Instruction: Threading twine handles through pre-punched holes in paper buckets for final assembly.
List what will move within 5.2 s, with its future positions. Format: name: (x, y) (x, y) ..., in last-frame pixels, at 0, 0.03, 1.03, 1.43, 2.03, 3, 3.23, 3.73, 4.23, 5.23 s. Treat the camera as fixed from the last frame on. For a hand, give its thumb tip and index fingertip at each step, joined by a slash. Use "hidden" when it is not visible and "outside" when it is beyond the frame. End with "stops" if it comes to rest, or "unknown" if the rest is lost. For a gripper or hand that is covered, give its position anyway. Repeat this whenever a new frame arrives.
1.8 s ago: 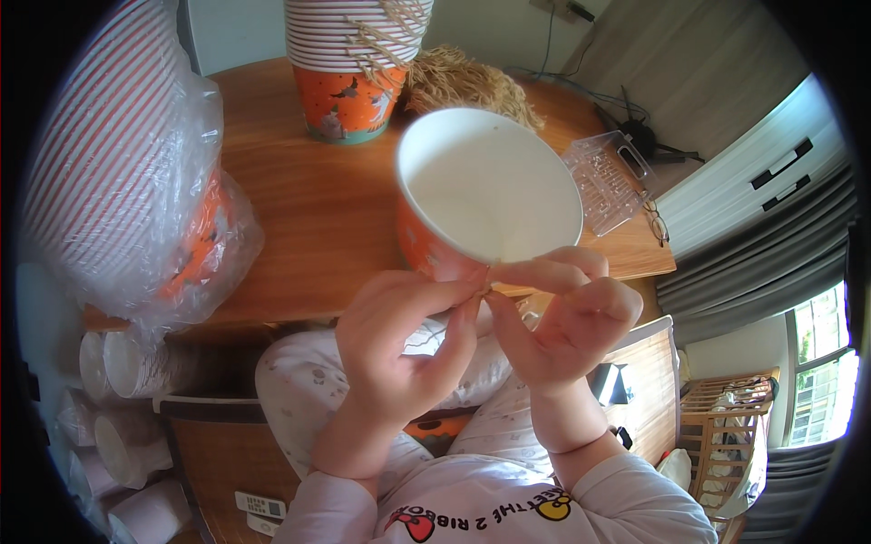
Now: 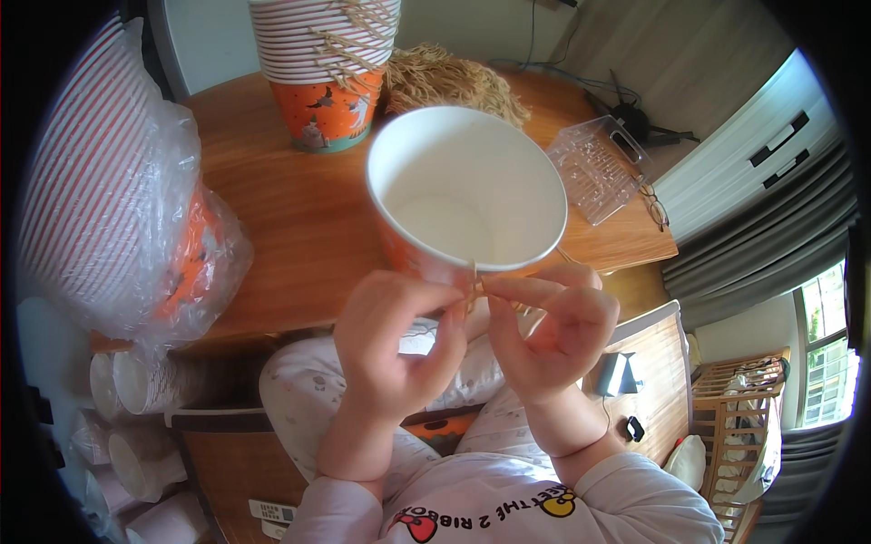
orange paper bucket: (464, 197) (465, 198) (463, 192) (462, 193) (465, 196) (469, 198) (467, 199) (532, 352) (510, 278) (467, 226)
piece of twine: (474, 286) (475, 286) (472, 276) (469, 274) (474, 301) (461, 341) (462, 359) (553, 423) (559, 256) (524, 263)
left hand: (455, 305)/(452, 299) (454, 305)/(450, 298) (458, 293)/(458, 283) (465, 290)/(461, 283) (471, 311)/(469, 313) (446, 286)/(443, 305) (479, 290)/(386, 240) (413, 290)/(440, 193) (352, 276)/(324, 266) (560, 410)/(585, 358)
right hand: (487, 302)/(507, 285) (488, 302)/(508, 285) (473, 295)/(512, 293) (467, 308)/(504, 296) (485, 353)/(525, 328) (444, 418)/(450, 411) (446, 451)/(438, 432) (667, 407)/(655, 403) (641, 387)/(605, 379) (559, 412)/(554, 390)

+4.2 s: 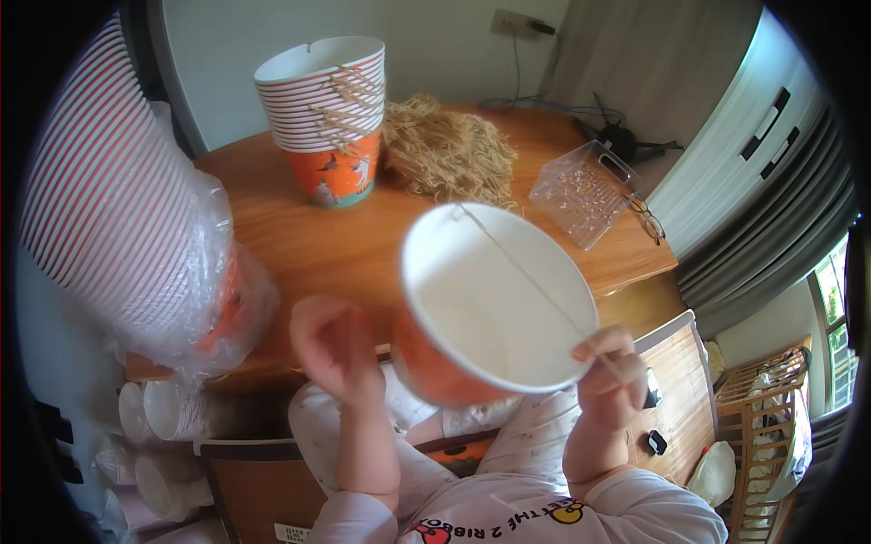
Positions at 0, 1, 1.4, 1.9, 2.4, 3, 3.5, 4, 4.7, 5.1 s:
orange paper bucket: (490, 306) (450, 266) (450, 266) (450, 266) (450, 266) (450, 266) (450, 266) (447, 263) (446, 257) (450, 254)
piece of twine: (533, 283) (504, 293) (523, 273) (519, 270) (517, 269) (519, 268) (512, 267) (510, 266) (498, 257) (499, 256)
left hand: (360, 313)/(337, 306) (549, 419)/(571, 371) (489, 370)/(514, 395) (505, 365)/(518, 364) (503, 380)/(512, 364) (504, 394)/(507, 381) (451, 370)/(446, 373) (460, 354)/(453, 351) (462, 353)/(450, 348) (477, 356)/(458, 344)
right hand: (619, 391)/(588, 388) (540, 418)/(538, 400) (609, 359)/(583, 378) (514, 387)/(535, 361) (515, 379)/(545, 363) (512, 378)/(524, 357) (514, 371)/(535, 326) (508, 341)/(500, 310) (472, 342)/(460, 327) (470, 335)/(467, 319)

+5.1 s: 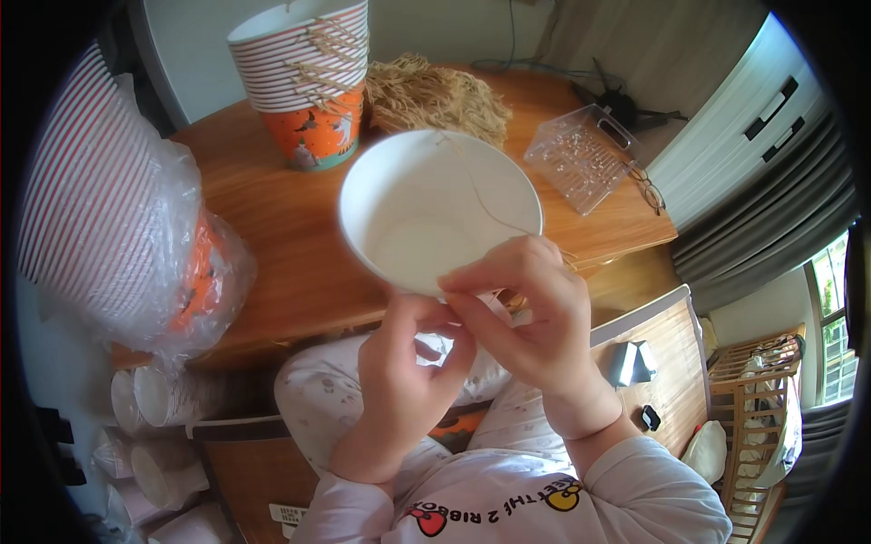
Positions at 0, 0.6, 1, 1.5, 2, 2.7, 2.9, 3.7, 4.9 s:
orange paper bucket: (438, 214) (449, 208) (445, 207) (441, 211) (442, 217) (447, 210) (456, 213) (459, 216) (445, 214)
piece of twine: (493, 216) (497, 204) (489, 199) (482, 198) (506, 236) (500, 235) (503, 235) (500, 236) (468, 227)
left hand: (468, 326)/(448, 314) (463, 322)/(458, 307) (459, 318)/(453, 297) (453, 320)/(439, 321) (447, 321)/(460, 329) (453, 319)/(457, 295) (456, 316)/(458, 295) (451, 328)/(458, 300) (429, 315)/(421, 294)
right hand: (461, 304)/(457, 286) (483, 292)/(487, 264) (450, 308)/(445, 285) (466, 267)/(464, 241) (455, 371)/(456, 366) (473, 354)/(487, 342) (465, 356)/(477, 342) (472, 327)/(499, 308) (450, 312)/(464, 314)

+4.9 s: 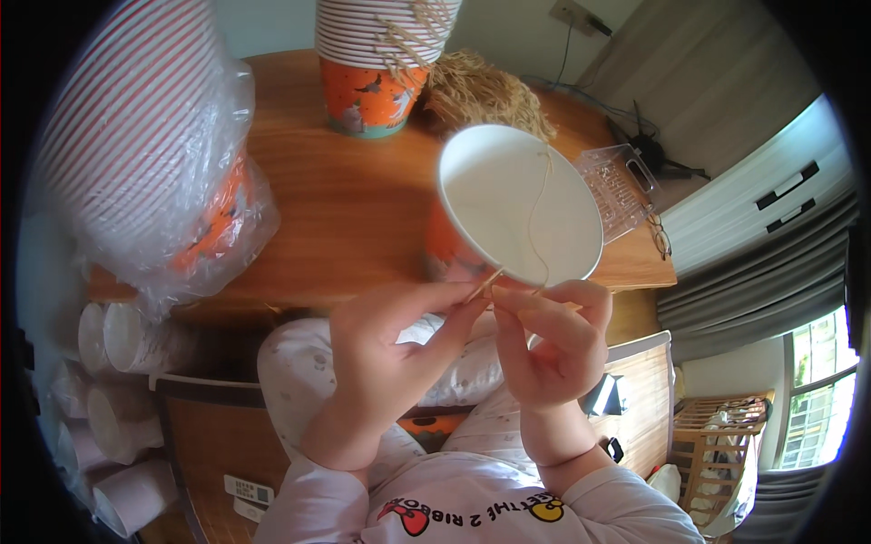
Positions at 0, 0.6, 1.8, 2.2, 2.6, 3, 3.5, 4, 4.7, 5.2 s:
piece of twine: (531, 228) (529, 226) (527, 226) (529, 228) (528, 230) (528, 233) (556, 239) (554, 247) stops
left hand: (471, 307)/(469, 284) (470, 301)/(468, 283) (474, 312)/(473, 295) (474, 314)/(474, 299) (476, 313)/(474, 301) (493, 313)/(498, 294) (490, 308)/(494, 294) (493, 311)/(491, 303) (494, 321)/(492, 311) (501, 325)/(493, 327)
right hand: (490, 307)/(517, 311) (499, 305)/(537, 300) (490, 302)/(507, 280) (498, 304)/(516, 288) (509, 307)/(541, 305) (508, 314)/(545, 306) (503, 310)/(533, 297) (499, 325)/(528, 313) (501, 326)/(527, 308) (499, 351)/(524, 317)

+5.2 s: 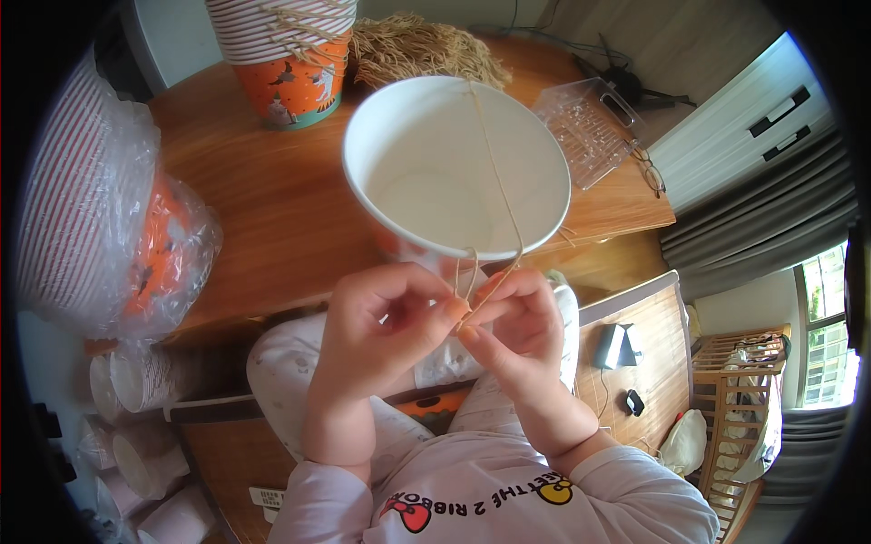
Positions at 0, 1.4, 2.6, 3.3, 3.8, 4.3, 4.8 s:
orange paper bucket: (455, 174) (449, 175) (424, 176) (386, 173) outside outside outside
piece of twine: (509, 208) (504, 219) (501, 193) (546, 198) outside outside outside
left hand: (456, 307)/(449, 310) (493, 323)/(478, 291) (415, 284)/(409, 277) (377, 257)/(352, 243) (232, 72)/(273, 32) unknown
right hand: (463, 335)/(487, 292) (522, 316)/(547, 256) (553, 264)/(548, 199) (587, 268)/(574, 226) (597, 276)/(562, 198) (562, 278)/(528, 221) (570, 267)/(543, 221)

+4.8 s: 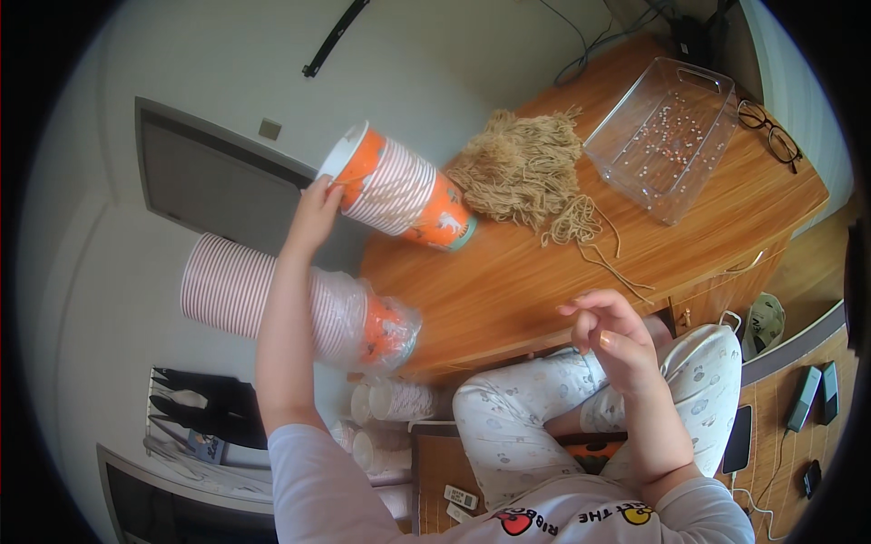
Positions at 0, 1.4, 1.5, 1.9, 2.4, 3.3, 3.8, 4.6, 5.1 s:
orange paper bucket: (354, 163) (362, 181) (358, 181) (356, 179) (370, 175) stops
orange paper bucket: (192, 272) (192, 272) (192, 272) (192, 272) (192, 272) (192, 272) (201, 254) (197, 263) hidden
left hand: (340, 186)/(335, 186) (370, 140)/(369, 135) (367, 140)/(368, 135) (376, 139)/(373, 132) (365, 142)/(363, 129) (186, 298)/(167, 289) (192, 285)/(195, 273) (194, 289)/(202, 281) unknown
right hand: (601, 338)/(576, 298) (639, 300)/(628, 286) (640, 299)/(631, 286) (641, 298)/(630, 288) (581, 343)/(578, 329) outside (359, 496)/(354, 481) (573, 327)/(573, 319) (651, 295)/(652, 272)

